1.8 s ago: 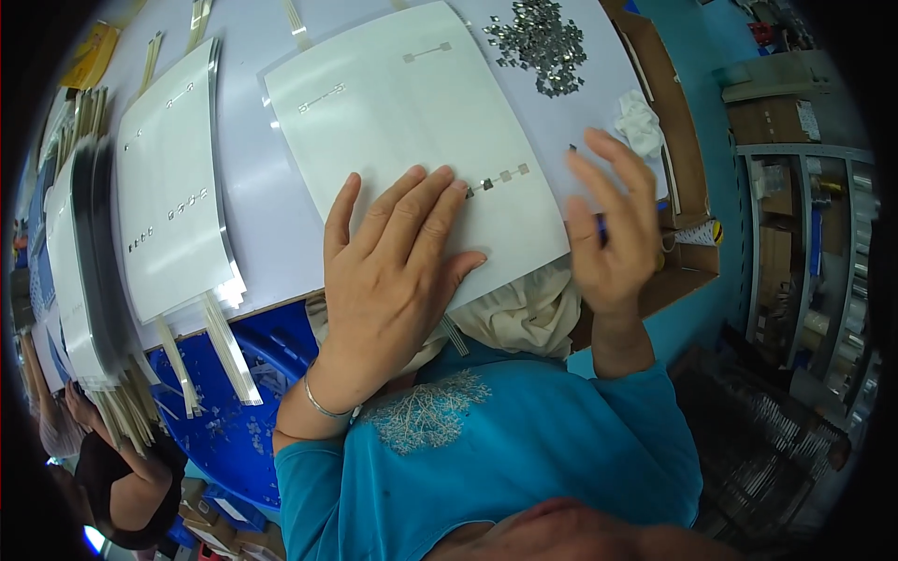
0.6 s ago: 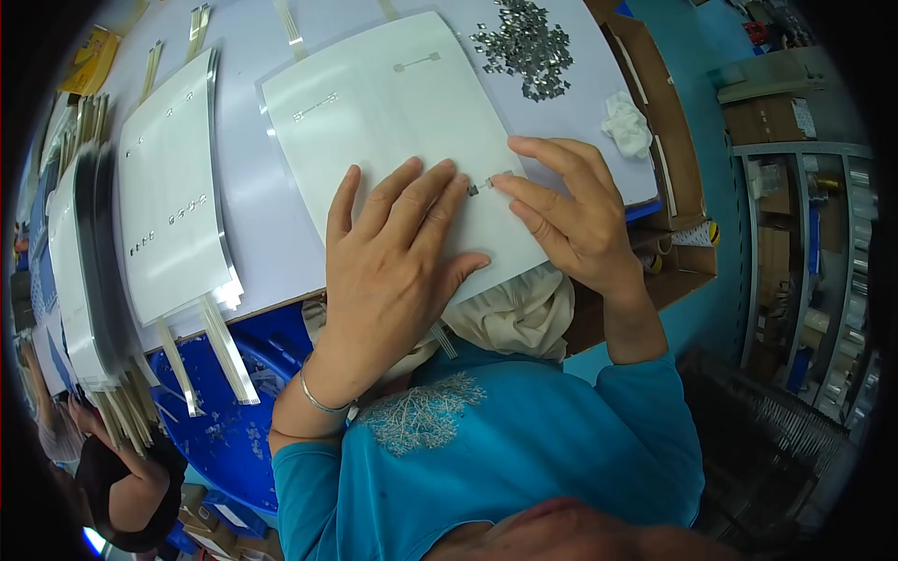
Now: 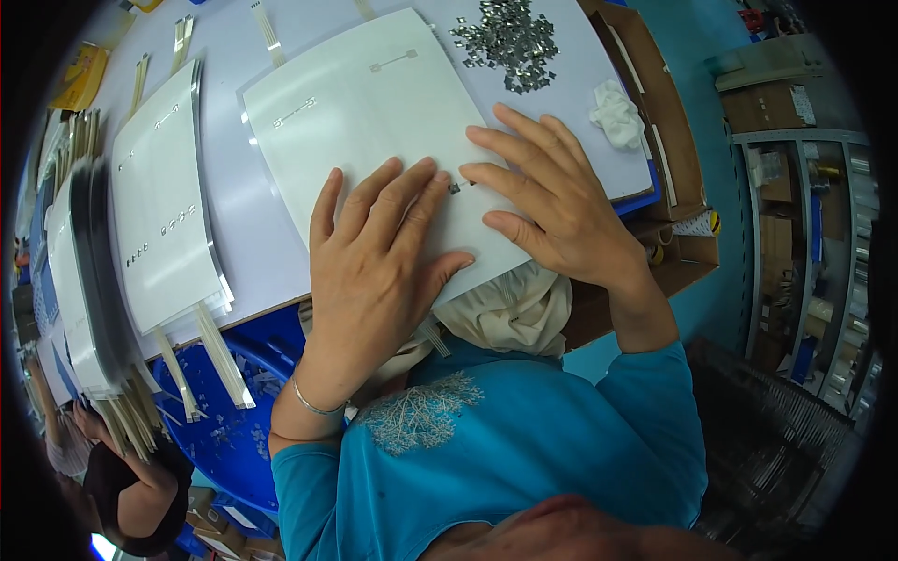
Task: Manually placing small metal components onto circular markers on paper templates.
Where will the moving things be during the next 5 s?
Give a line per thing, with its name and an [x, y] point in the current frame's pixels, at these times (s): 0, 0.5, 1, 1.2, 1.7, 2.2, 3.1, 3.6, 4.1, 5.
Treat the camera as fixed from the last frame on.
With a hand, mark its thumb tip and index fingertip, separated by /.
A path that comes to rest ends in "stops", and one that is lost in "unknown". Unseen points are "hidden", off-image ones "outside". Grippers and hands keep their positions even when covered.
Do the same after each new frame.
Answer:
left hand: [458, 256]/[440, 172] [479, 250]/[461, 177] [477, 247]/[467, 171] [476, 246]/[466, 173] [476, 247]/[465, 176] [467, 256]/[460, 177] [477, 258]/[456, 189] [475, 258]/[454, 190] unknown
right hand: [489, 213]/[472, 173] [529, 117]/[525, 86] [549, 129]/[550, 125] [557, 156]/[554, 151] [562, 181]/[560, 160] [550, 206]/[557, 166] [509, 209]/[505, 173] [520, 210]/[516, 178] [518, 208]/[507, 179] [507, 218]/[502, 183]

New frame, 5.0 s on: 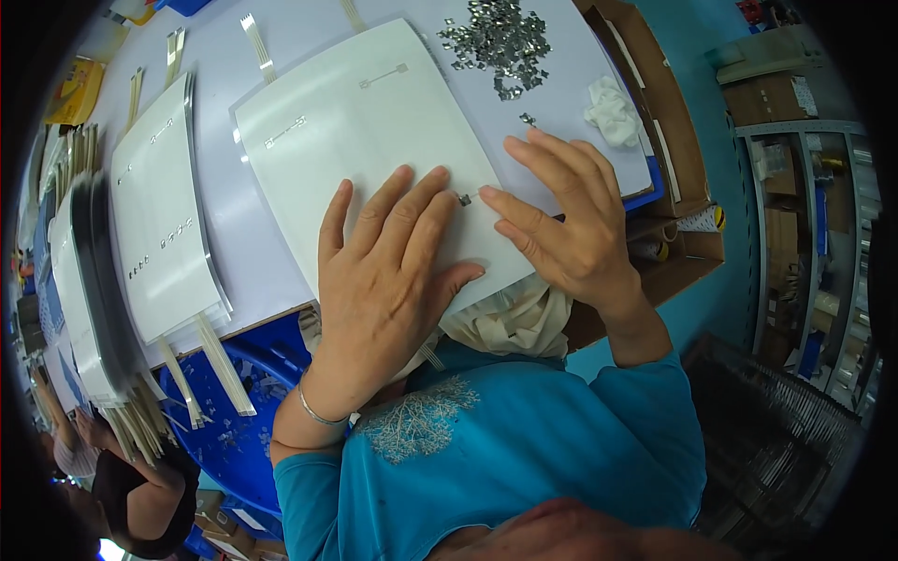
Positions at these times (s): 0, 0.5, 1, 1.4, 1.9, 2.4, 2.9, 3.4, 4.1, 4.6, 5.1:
white template sheet with ribbon tails: [376, 184] [376, 184] [376, 184] [376, 184] [376, 184] [376, 184] [376, 184] [376, 184] [407, 243] [408, 256] [408, 256]
small square metal dome: [483, 189] [480, 190] [477, 191] [515, 289] stops
small square metal dome: hidden hidden hidden hidden hidden hidden hidden hidden hidden [554, 168] [415, 168]
left hand: [468, 270]/[446, 193] [475, 270]/[457, 180] [478, 266]/[453, 182] [461, 275]/[457, 196] [441, 276]/[444, 200] [409, 283]/[402, 210] [415, 262]/[399, 196] [430, 251]/[399, 163] [414, 265]/[412, 198] [422, 269]/[410, 195] [423, 276]/[403, 203]
right hand: [503, 223]/[496, 188] [516, 219]/[514, 180] [488, 234]/[479, 192] [496, 219]/[500, 191] [496, 218]/[503, 198] [501, 215]/[505, 198] [464, 238]/[448, 206] [560, 197]/[565, 174] [556, 151]/[562, 147] [564, 181]/[559, 165] [452, 199]/[428, 164]

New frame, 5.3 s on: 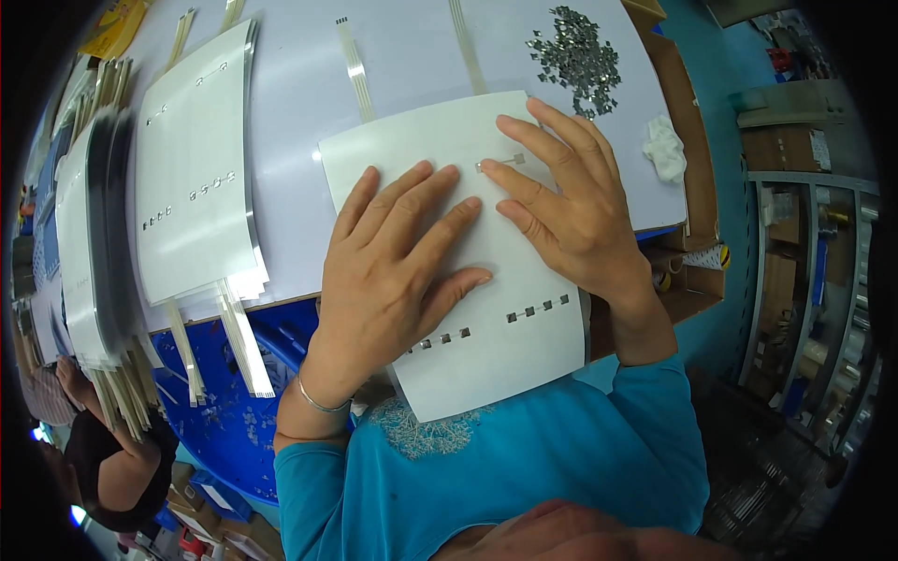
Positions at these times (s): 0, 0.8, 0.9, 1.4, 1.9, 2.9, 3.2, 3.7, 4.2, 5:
small square metal dome: hidden [593, 178] [590, 176] [591, 176] [516, 156] stops
small square metal dome: hidden hidden hidden hidden hidden hidden [601, 182] [579, 172] [402, 186] [403, 183]
left hand: [479, 273]/[472, 201] [473, 228]/[469, 162] [473, 227]/[468, 160] [471, 222]/[464, 157] [477, 234]/[471, 158] [509, 219]/[513, 148] [497, 216]/[500, 135] [417, 240]/[386, 192] [428, 238]/[390, 211] [411, 236]/[405, 179]
right hand: [503, 203]/[489, 164] [602, 195]/[606, 173] [599, 196]/[602, 175] [596, 198]/[595, 179] [562, 171]/[531, 151] [596, 200]/[597, 174] [599, 204]/[601, 181] [586, 203]/[580, 174] [466, 197]/[428, 175] [614, 203]/[618, 172]

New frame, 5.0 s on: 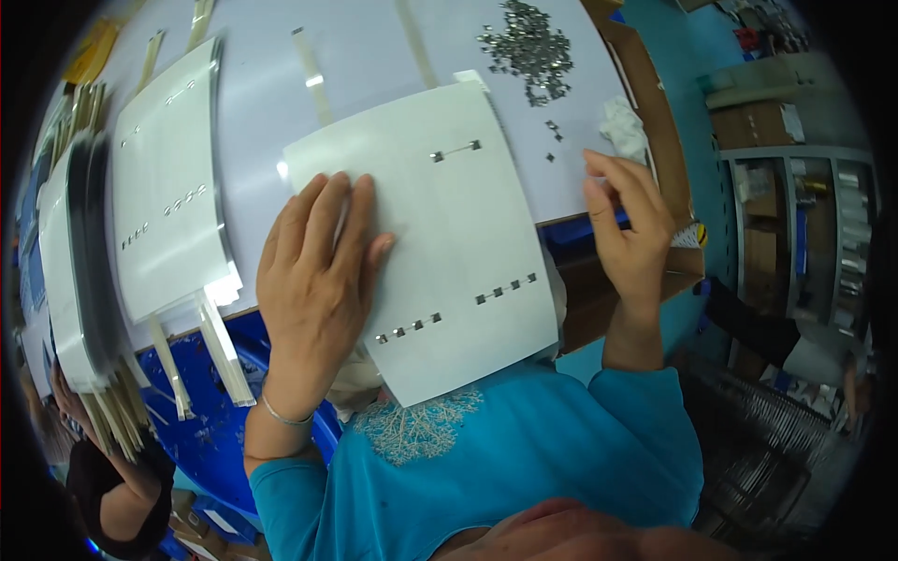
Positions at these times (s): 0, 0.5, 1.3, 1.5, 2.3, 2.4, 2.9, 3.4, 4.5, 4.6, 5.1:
white template sheet with ribbon tails: [425, 240] [425, 240] [425, 240] [425, 240] [427, 242] [425, 237] [170, 170] [170, 166] [157, 185] stops
bunch of white template sheets: [63, 264] [63, 264] [63, 264] [63, 264] [63, 264] [63, 264] [63, 264] [63, 264] [62, 270] [62, 270] [52, 245]
small square metal dome: [515, 285] [515, 285] [515, 285] [515, 285] [518, 273] [517, 265] hidden hidden hidden hidden hidden
small square metal dome: [532, 278] [532, 278] [532, 278] [532, 278] [535, 266] [533, 259] hidden hidden hidden hidden hidden
small square metal dome: [550, 157] [546, 155] [382, 182] [340, 193] [327, 188] [329, 181] hidden hidden hidden hidden hidden
left hand: [379, 234]/[369, 178] [358, 239]/[347, 193] [368, 255]/[341, 225] [364, 254]/[343, 220] [328, 276]/[311, 233] [337, 335]/[303, 291] [133, 266]/[95, 228] [133, 243]/[112, 213] [97, 322]/[81, 311] [96, 322]/[81, 311] [54, 341]/[52, 330]
right hand: [577, 186]/[579, 155] [557, 177]/[553, 155] [392, 213]/[350, 197] [383, 213]/[345, 184] [544, 297]/[541, 274] [547, 294]/[544, 267] [283, 229]/[274, 158] [228, 223]/[237, 165] [283, 218]/[271, 199] [283, 218]/[271, 199] [208, 228]/[206, 221]

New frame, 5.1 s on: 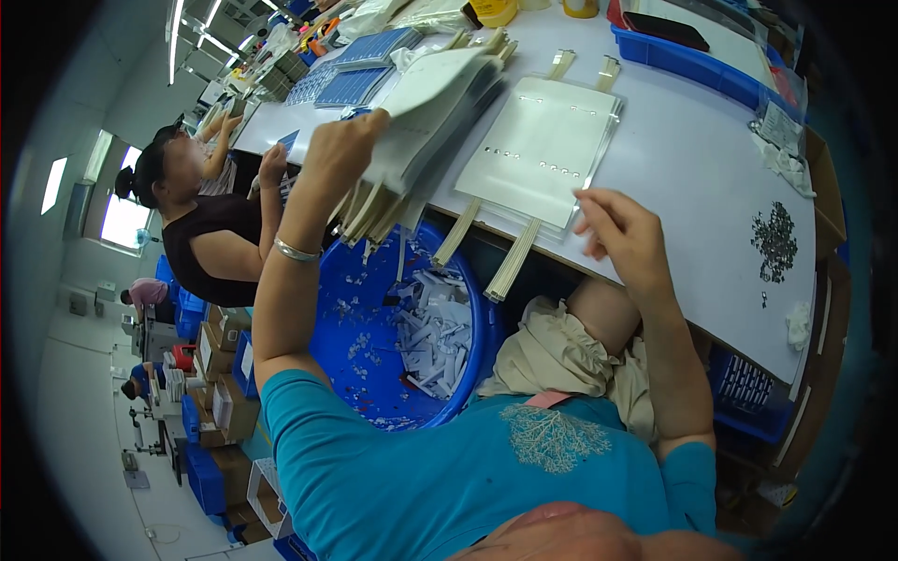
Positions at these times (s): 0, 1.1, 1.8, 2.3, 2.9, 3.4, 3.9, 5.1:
bunch of white template sheets: [428, 91] [682, 234] [685, 242] [685, 242] [685, 242] [685, 242] [685, 246] [677, 252]
left hand: [368, 130]/[374, 124] [641, 322]/[661, 266] [645, 300]/[654, 256] [656, 295]/[662, 252] [658, 290]/[667, 249] [654, 292]/[661, 253] [652, 306]/[664, 263] [630, 308]/[639, 250]
right hand: [580, 197]/[568, 193] [741, 293]/[762, 263] [754, 308]/[760, 301] [762, 295]/[763, 296] [752, 311]/[756, 305] [747, 313]/[751, 306] [752, 318]/[755, 304] [712, 306]/[709, 285]

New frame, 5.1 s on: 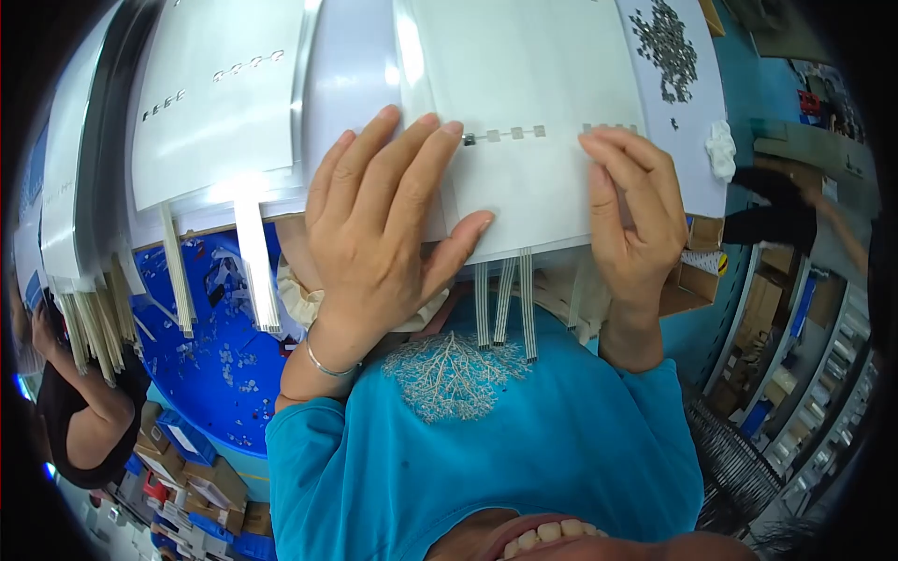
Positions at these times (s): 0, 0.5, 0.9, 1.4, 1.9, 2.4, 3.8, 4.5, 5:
small square metal dome: [469, 139] [437, 148] [436, 145] [436, 141] [447, 141] [458, 141] hidden hidden hidden
small square metal dome: hidden hidden hidden [664, 156] [670, 161] [510, 133] [459, 140] [473, 147] hidden
small square metal dome: hidden hidden hidden hidden hidden hidden [652, 142] [493, 145] [497, 138]
left hand: [467, 206]/[446, 122] [451, 215]/[430, 141] [438, 207]/[430, 136] [452, 204]/[434, 129] [449, 199]/[437, 129] [468, 202]/[448, 121] [472, 199]/[456, 125] [486, 209]/[455, 130] [492, 208]/[481, 116]
right hand: [602, 161]/[590, 132] [663, 145]/[669, 124] [668, 139]/[669, 131] [673, 166]/[677, 150] [667, 178]/[671, 158] [534, 175]/[524, 131] [659, 172]/[661, 151] [530, 181]/[501, 149] [651, 166]/[657, 144]

